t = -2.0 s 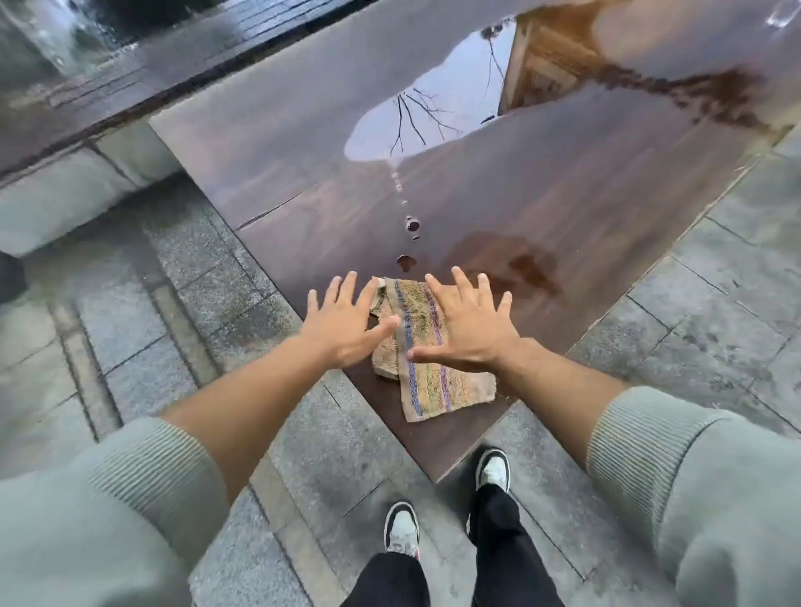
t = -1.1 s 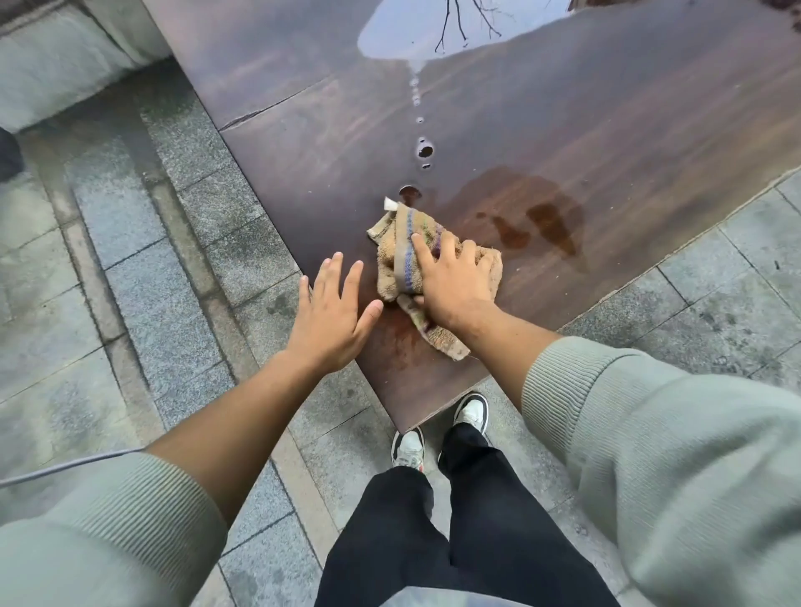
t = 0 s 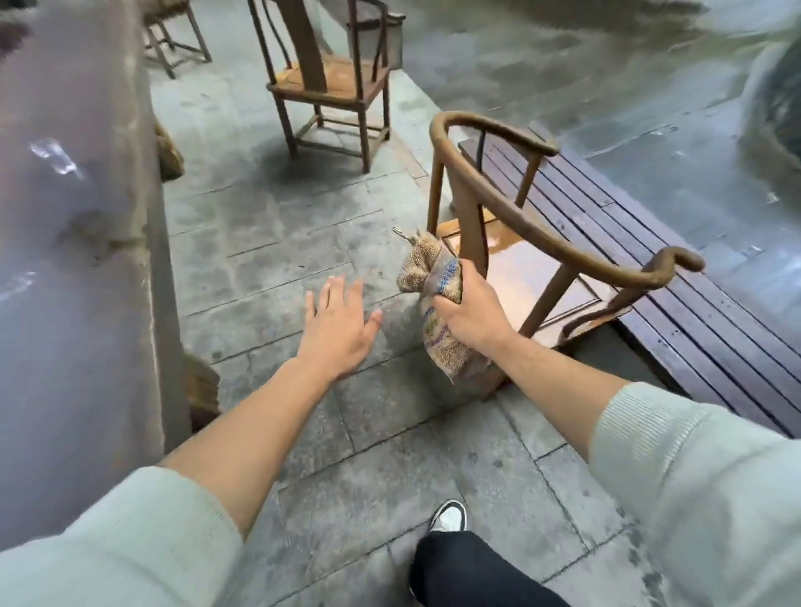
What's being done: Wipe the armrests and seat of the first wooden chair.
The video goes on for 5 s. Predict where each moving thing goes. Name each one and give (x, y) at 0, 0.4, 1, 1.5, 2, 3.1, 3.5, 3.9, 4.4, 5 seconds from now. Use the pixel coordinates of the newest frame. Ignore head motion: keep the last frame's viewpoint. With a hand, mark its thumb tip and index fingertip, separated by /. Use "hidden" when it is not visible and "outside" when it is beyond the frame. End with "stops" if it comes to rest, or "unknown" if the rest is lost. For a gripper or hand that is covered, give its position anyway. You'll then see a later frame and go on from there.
striped beige towel: (438, 300) (626, 218) (628, 267) (662, 238) (679, 245) (535, 230) (471, 184) (442, 123) (475, 118) (532, 139)
left hand: (377, 306)/(358, 279) (576, 217)/(571, 192) (643, 205)/(635, 201) (656, 234)/(644, 233) (643, 242)/(630, 244) (487, 192)/(486, 189) (435, 135)/(458, 133) (444, 117)/(465, 120) (483, 121)/(500, 127) (543, 143)/(556, 154)
right hand: (433, 296)/(444, 270) (626, 214)/(642, 199) (636, 265)/(649, 251) (665, 244)/(677, 237) (682, 240)/(695, 239) (544, 247)/(546, 197) (472, 194)/(495, 170) (430, 122)/(463, 104) (459, 110)/(493, 112) (520, 131)/(543, 137)

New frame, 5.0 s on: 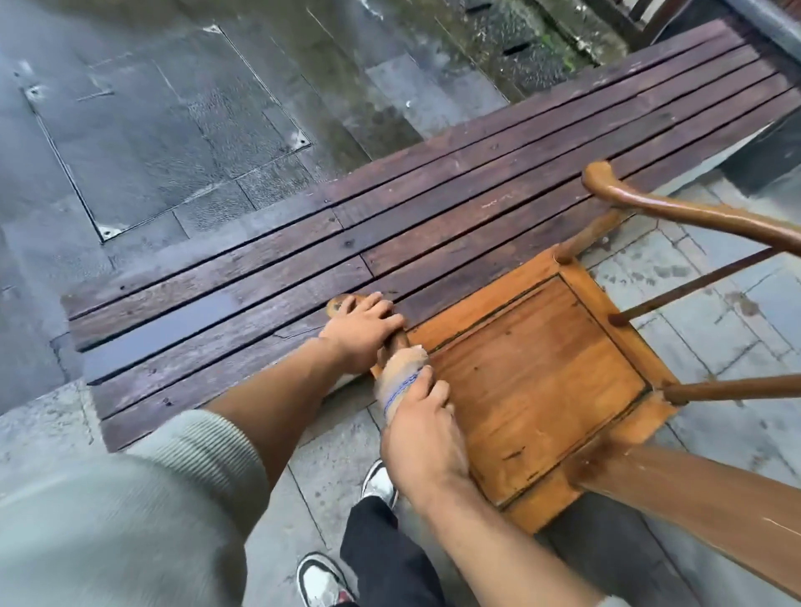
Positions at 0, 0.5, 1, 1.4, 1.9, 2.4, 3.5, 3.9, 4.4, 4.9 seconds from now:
striped beige towel: (402, 379) (345, 305) (401, 274) (533, 479) (550, 506) (546, 438) (535, 315) (626, 401) (596, 332) (526, 295)
left hand: (372, 345)/(402, 321) (335, 300)/(355, 303) (375, 281)/(369, 272) (479, 359)/(447, 361) (475, 368)/(482, 350) (498, 302)/(516, 288) (529, 272)/(546, 268) (537, 282)/(545, 268) (535, 273)/(549, 269) (516, 258)/(517, 262)
right hand: (398, 413)/(432, 359) (335, 325)/(362, 284) (404, 263)/(420, 279) (545, 446)/(568, 481) (555, 485)/(583, 514) (527, 427)/(559, 434) (508, 320)/(525, 307) (615, 385)/(642, 399) (571, 320)/(582, 324) (497, 291)/(511, 283)

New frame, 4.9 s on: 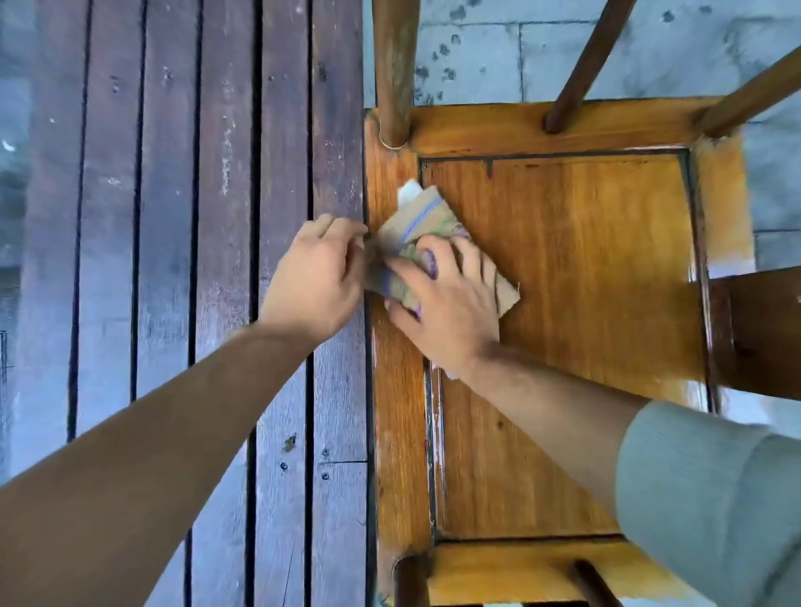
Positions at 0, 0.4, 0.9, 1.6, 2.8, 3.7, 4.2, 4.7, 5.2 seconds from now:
striped beige towel: (432, 257) (583, 233) (390, 391) (420, 480) (455, 470) (455, 289) (537, 332) (341, 304) (367, 378)
left hand: (356, 248)/(363, 238) (405, 294)/(409, 253) (409, 295)/(406, 270) (432, 389)/(416, 349) (366, 427)/(381, 381) (281, 389)/(293, 389) (414, 361)/(396, 315) (450, 406)/(420, 365) (449, 536)/(441, 493)
right hand: (394, 304)/(393, 267) (559, 248)/(569, 221) (362, 430)/(360, 395) (401, 544)/(400, 499) (393, 499)/(437, 471) (442, 302)/(444, 263) (557, 320)/(577, 285) (333, 313)/(313, 299) (357, 421)/(336, 398)

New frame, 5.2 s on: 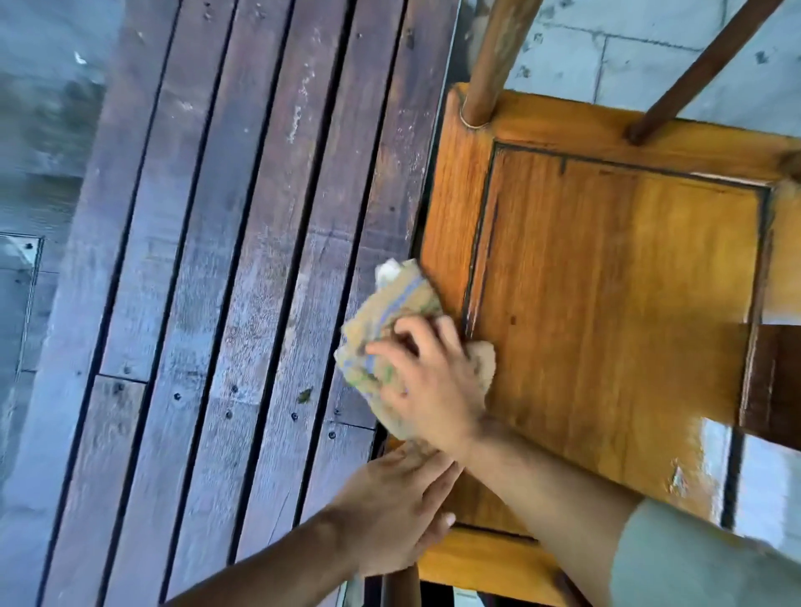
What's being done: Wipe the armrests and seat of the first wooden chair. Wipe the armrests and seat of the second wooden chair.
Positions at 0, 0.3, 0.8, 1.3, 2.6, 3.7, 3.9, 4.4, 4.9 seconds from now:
striped beige towel: (400, 344) (410, 316) (386, 459) (373, 513) hidden hidden hidden hidden hidden
left hand: (449, 513)/(446, 472) (455, 503)/(452, 476) (306, 503)/(309, 495) (470, 325)/(459, 274) outside unknown
right hand: (382, 384)/(366, 357) (433, 330)/(429, 289) (406, 449)/(398, 412) (391, 501)/(377, 449) unknown

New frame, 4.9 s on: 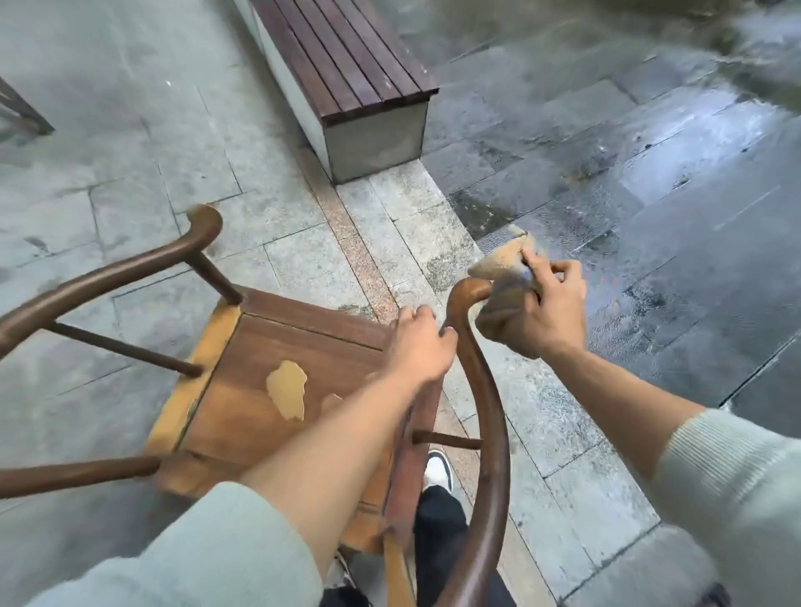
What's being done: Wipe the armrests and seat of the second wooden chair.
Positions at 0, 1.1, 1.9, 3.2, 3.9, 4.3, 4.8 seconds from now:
striped beige towel: (507, 288) (453, 340) outside outside (76, 290) (190, 237) (201, 218)
left hand: (451, 327)/(429, 318) (505, 474)/(473, 409) outside outside/(15, 368) (151, 244)/(192, 255) (204, 226)/(227, 225) (201, 178)/(229, 206)
right hand: (531, 292)/(518, 255) (455, 368)/(460, 343) outside outside (50, 281)/(121, 285) (171, 227)/(215, 242) (181, 199)/(219, 211)

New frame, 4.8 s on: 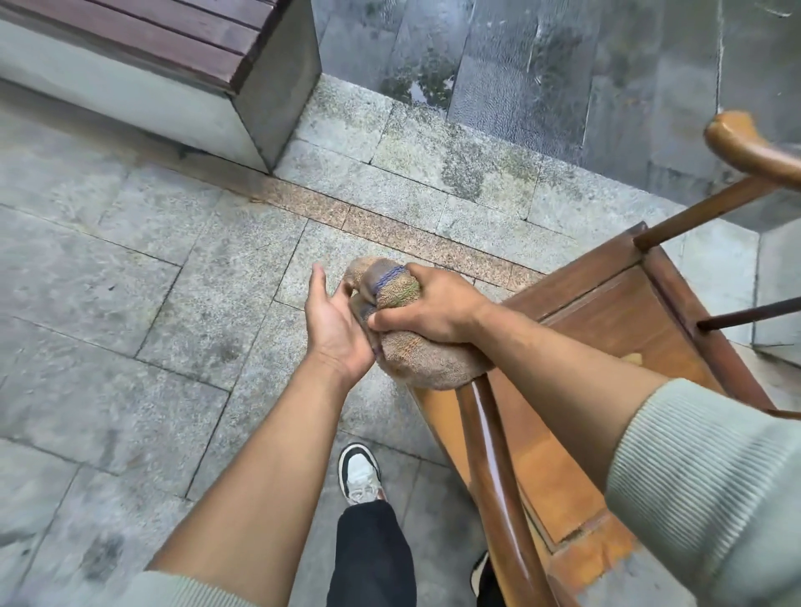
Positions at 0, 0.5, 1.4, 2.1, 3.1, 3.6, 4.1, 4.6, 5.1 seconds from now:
striped beige towel: (403, 319) (455, 300) (766, 391) (721, 411) (688, 359) (654, 325) (658, 279) (562, 279) (561, 299)
left hand: (324, 268)/(375, 274) (460, 326)/(419, 287) (609, 358)/(588, 325) (556, 321)/(563, 280) (568, 326)/(570, 283) (549, 308)/(542, 285) (556, 302)/(568, 269) (520, 296)/(528, 290) (485, 299)/(483, 306)
right hand: (366, 319)/(391, 290) (439, 280)/(450, 298) (753, 399)/(784, 395) (699, 423)/(733, 415) (678, 372)/(705, 352) (650, 343)/(665, 308) (649, 290)/(677, 256) (559, 285)/(574, 249) (562, 305)/(568, 272)

